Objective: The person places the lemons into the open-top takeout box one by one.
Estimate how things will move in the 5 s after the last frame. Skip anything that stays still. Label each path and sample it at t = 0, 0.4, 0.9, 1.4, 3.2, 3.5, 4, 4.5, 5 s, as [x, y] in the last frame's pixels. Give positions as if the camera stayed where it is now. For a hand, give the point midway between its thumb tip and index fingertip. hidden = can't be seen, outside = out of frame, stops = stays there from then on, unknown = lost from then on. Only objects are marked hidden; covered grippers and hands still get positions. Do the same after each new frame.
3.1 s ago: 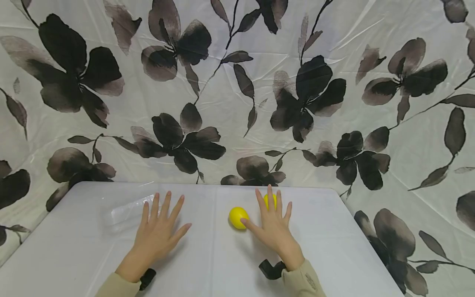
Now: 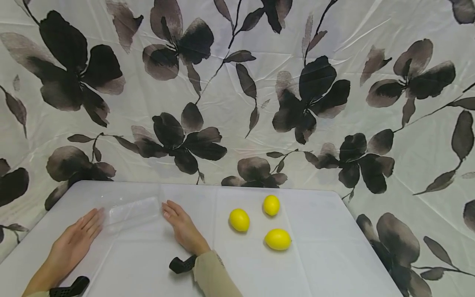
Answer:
clear plastic takeout box: [132, 211] [132, 211] [134, 215] [140, 224] [190, 240] [198, 243] [205, 242] [205, 240] [206, 235]
left hand: [85, 213] [88, 212] [95, 214] [102, 214] [173, 211] [185, 211] [197, 208] [188, 203] [180, 218]
right hand: [160, 206] [159, 209] [160, 218] [163, 232] [200, 296] [217, 255] stops

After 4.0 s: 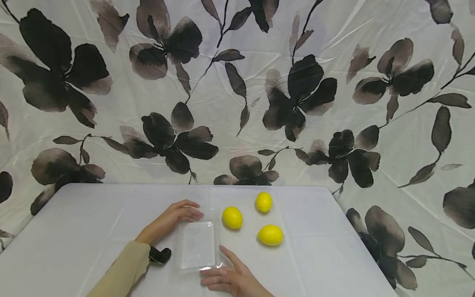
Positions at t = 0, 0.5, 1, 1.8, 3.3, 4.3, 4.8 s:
clear plastic takeout box: [197, 241] [198, 240] [198, 234] [198, 229] stops
left hand: [189, 208] [180, 203] [172, 218] [174, 218] [179, 221] [186, 231] unknown
right hand: [215, 255] [214, 255] [213, 256] [215, 254] [260, 224] [253, 233] [253, 234]

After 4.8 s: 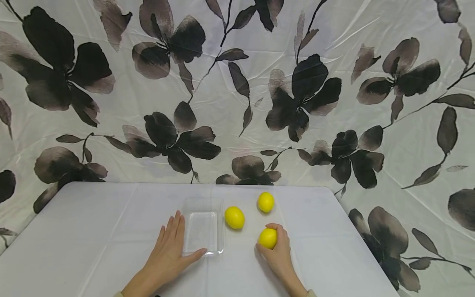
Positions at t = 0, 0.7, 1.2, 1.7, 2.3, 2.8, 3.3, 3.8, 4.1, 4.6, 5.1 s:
yellow lemon: [269, 238] [264, 229] [249, 214] [225, 205] [204, 209] [196, 212] [195, 215] [195, 217] [196, 218] [201, 220] [201, 220]
right hand: [255, 234] [253, 224] [238, 209] [213, 201] [192, 206] [184, 211] [185, 214] [186, 213] [188, 210] [192, 211] [195, 209]

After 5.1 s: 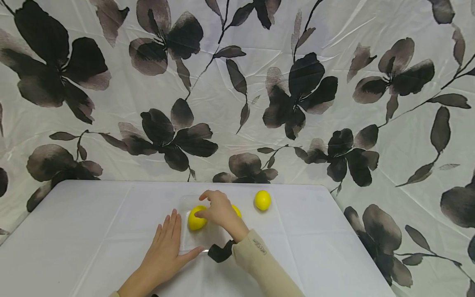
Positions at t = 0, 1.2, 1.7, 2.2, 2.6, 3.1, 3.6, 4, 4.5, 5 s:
yellow lemon: [234, 214] [234, 214] [231, 216] [232, 217] [232, 217] [235, 207] [224, 206] [216, 213] [210, 218] [207, 223]
right hand: [192, 206] [226, 205] [223, 212] [223, 218] [223, 217] [227, 205] [215, 204] [207, 211] [200, 217] [198, 222]

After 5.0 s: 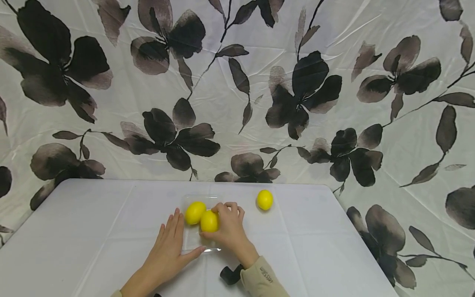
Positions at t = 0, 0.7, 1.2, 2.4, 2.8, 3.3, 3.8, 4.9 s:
yellow lemon: [265, 200] [265, 200] [265, 200] [265, 200] [264, 200] [261, 204] [259, 206] [240, 198]
right hand: [200, 222] [198, 223] [198, 219] [249, 189] [256, 194] [252, 199] [249, 203] [231, 195]

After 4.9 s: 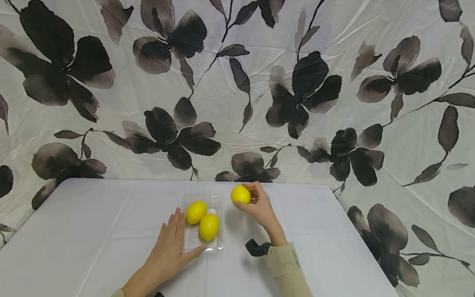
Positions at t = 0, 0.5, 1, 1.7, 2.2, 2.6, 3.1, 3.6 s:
yellow lemon: [240, 196] [217, 202] [199, 229] [196, 231] [194, 234] [193, 235] [194, 235] hidden
right hand: [232, 194] [209, 201] [190, 229] [185, 233] [182, 233] [186, 232] [187, 232] unknown

